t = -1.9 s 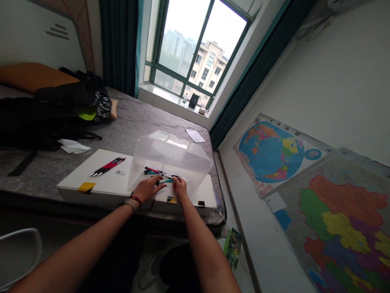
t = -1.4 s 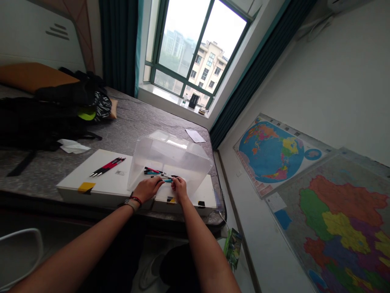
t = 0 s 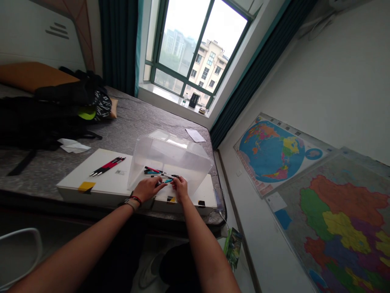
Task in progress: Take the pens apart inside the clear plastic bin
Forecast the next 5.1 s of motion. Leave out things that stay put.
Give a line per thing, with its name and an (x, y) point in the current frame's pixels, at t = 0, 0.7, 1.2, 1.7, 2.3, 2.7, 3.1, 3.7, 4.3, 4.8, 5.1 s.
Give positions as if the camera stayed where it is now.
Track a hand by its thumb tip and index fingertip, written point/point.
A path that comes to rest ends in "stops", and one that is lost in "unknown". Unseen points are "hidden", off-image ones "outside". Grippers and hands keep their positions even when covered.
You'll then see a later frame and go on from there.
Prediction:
teal pen barrel: (161, 184) (164, 181) (162, 184) (163, 181) (163, 181) (162, 181) (162, 176) (158, 171) stops
left hand: (166, 184)/(161, 184) (165, 183)/(161, 186) (165, 183)/(162, 183) (163, 182)/(161, 184) (162, 181)/(160, 183) (163, 181)/(160, 182) (161, 179)/(159, 178) (157, 180)/(162, 176) (162, 181)/(162, 180) stops
right hand: (175, 178)/(174, 180) (175, 178)/(174, 181) (174, 178)/(174, 181) (174, 178)/(174, 181) (175, 178)/(174, 181) (178, 177)/(178, 179) (183, 176)/(183, 178) (180, 176)/(180, 179) (180, 176)/(180, 179) (180, 174)/(177, 176) (175, 176)/(172, 179)

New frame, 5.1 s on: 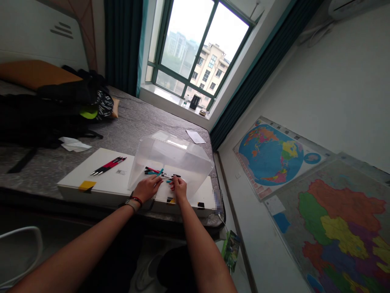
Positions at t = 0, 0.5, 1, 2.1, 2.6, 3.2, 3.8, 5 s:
left hand: (162, 182)/(162, 181) (162, 182)/(162, 182) (162, 181)/(161, 181) (158, 183)/(164, 174) (157, 184)/(165, 172) (161, 183)/(164, 174) (163, 180)/(161, 179) (162, 183)/(163, 180)
right hand: (175, 177)/(172, 180) (178, 177)/(177, 181) (180, 176)/(178, 179) (175, 178)/(176, 177) (161, 186)/(161, 185) (167, 181)/(166, 181) (173, 177)/(172, 180) (178, 178)/(179, 178)

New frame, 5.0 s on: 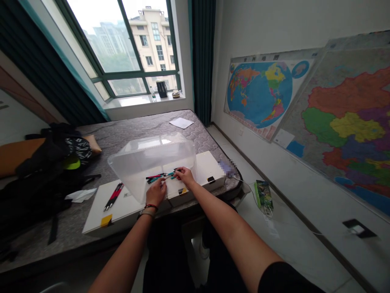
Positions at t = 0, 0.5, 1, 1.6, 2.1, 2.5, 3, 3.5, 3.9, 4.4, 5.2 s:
teal pen barrel: (163, 178) (152, 180) (152, 180) (152, 180) (152, 180) (152, 180) (152, 180) (152, 180) (152, 180) (152, 180) hidden
black pen: (115, 196) (115, 196) (115, 196) (115, 196) (115, 196) (115, 196) (115, 196) (118, 187) (112, 188) (130, 187) (168, 178)
left hand: (165, 183)/(165, 180) (163, 185)/(164, 179) (159, 182)/(159, 178) (158, 180)/(156, 177) (162, 183)/(163, 182) (133, 202)/(138, 202) (121, 190)/(112, 189) (120, 190)/(115, 189) (117, 189)/(114, 191) (136, 187)/(134, 181) (166, 182)/(168, 177)
right hand: (175, 171)/(177, 171) (174, 173)/(175, 171) (174, 173)/(175, 175) (172, 177)/(172, 179) (174, 176)/(173, 178) (174, 175)/(173, 179) (174, 176)/(173, 179) (174, 176)/(173, 180) (174, 176)/(173, 180) (173, 173)/(173, 179) (172, 171)/(175, 182)

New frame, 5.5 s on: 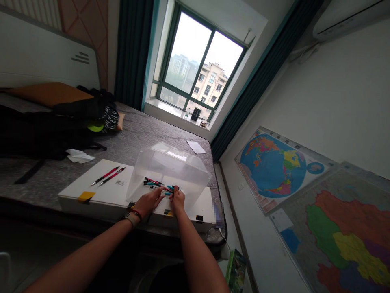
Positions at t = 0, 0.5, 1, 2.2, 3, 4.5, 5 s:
black pen: (167, 194) (164, 192) (164, 191) (162, 193) (162, 192) (158, 185) (165, 193)
left hand: (163, 196)/(165, 188) (163, 192)/(163, 188) (162, 191)/(161, 188) (161, 190)/(158, 190) (160, 189)/(157, 191) (156, 193)/(160, 182) (162, 195)/(165, 191)

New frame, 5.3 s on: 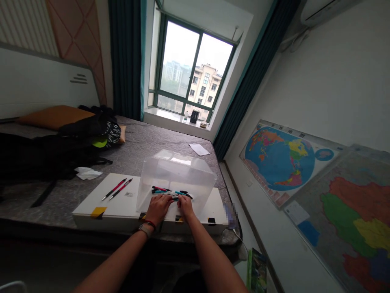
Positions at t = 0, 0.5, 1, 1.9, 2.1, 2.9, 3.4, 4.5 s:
right hand: (179, 195)/(179, 203) (180, 195)/(179, 203) (181, 196)/(180, 203) (185, 191)/(182, 197) (186, 191)/(182, 197) (181, 193)/(180, 201) stops

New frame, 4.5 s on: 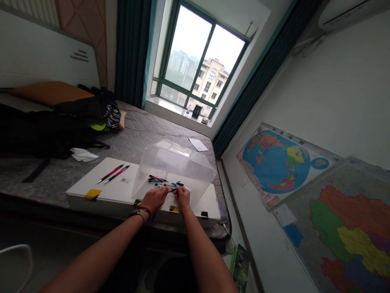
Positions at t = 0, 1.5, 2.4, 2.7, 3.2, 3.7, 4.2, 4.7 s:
right hand: (178, 185)/(176, 192) (178, 186)/(176, 191) (178, 186)/(176, 191) (178, 185)/(176, 191) (177, 186)/(176, 187) (184, 185)/(183, 185) (182, 185)/(181, 185) (177, 186)/(175, 187)

